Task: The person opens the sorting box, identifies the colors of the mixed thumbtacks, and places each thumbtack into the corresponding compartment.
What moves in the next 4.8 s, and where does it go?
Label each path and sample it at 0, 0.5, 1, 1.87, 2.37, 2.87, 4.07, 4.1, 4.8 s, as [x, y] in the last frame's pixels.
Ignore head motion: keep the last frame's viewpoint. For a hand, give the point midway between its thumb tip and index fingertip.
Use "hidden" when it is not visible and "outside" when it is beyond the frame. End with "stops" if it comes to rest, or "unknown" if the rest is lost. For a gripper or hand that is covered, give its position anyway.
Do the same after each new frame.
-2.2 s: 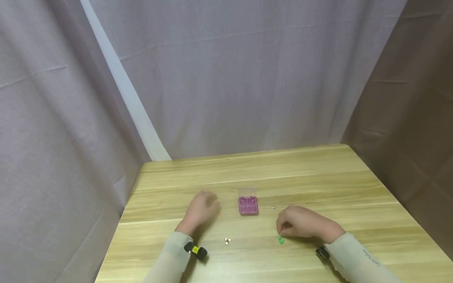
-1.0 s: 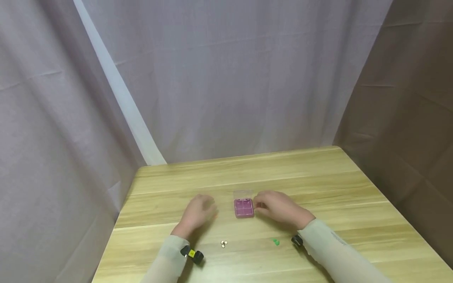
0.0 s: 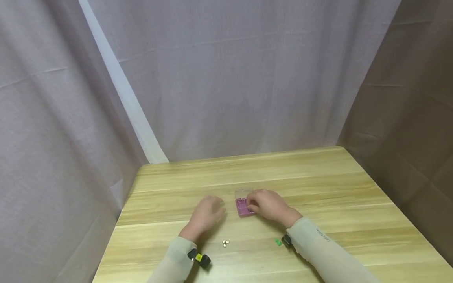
green thumbtack: [277, 241] [277, 241] [277, 241] [274, 239] [268, 225] hidden [251, 206] [251, 206] [250, 211]
right hand: [255, 206] [261, 206] [281, 226] [284, 237] [276, 225] unknown

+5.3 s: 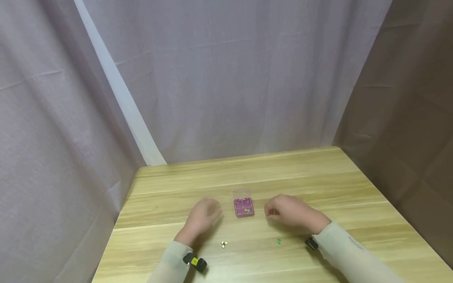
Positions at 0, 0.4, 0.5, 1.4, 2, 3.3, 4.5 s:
green thumbtack: [279, 240] [278, 238] [277, 239] [272, 230] [262, 212] [246, 208] [247, 213]
right hand: [275, 216] [285, 238] [285, 239] [281, 229] [269, 213] [254, 209] [266, 214]

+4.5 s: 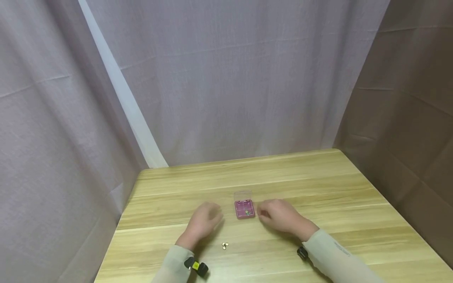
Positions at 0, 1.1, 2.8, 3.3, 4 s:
green thumbtack: hidden [269, 235] [249, 208] stops
right hand: [267, 216] [277, 233] [257, 209] [260, 204] [266, 205]

